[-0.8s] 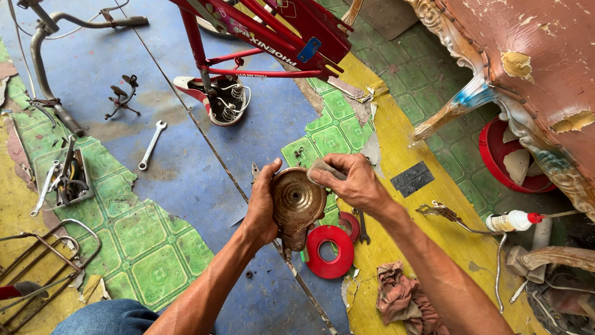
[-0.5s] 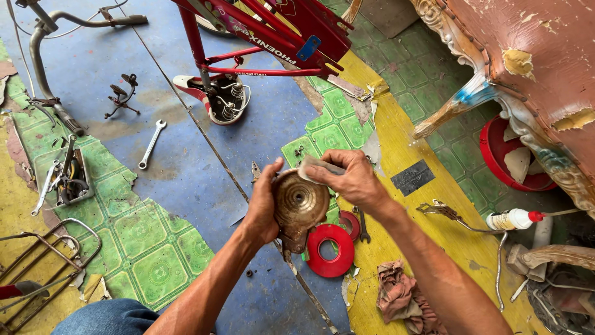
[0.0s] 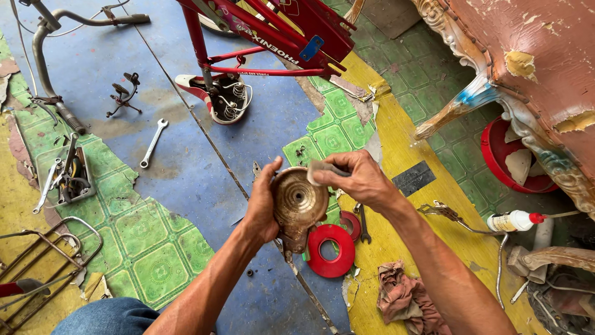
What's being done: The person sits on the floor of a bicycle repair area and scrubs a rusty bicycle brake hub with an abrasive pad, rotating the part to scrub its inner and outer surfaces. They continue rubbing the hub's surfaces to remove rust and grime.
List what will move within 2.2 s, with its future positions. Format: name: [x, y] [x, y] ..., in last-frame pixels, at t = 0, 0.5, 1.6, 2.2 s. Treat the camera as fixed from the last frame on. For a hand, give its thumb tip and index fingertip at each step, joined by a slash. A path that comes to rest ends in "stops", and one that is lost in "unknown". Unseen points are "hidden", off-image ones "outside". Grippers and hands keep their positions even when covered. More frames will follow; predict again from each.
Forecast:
gray abrasive pad: [323, 171] [324, 174] [314, 182] [310, 185]
left hand: [279, 160]/[310, 177] [281, 160]/[308, 177] [280, 158]/[293, 177] [286, 158]/[295, 190]

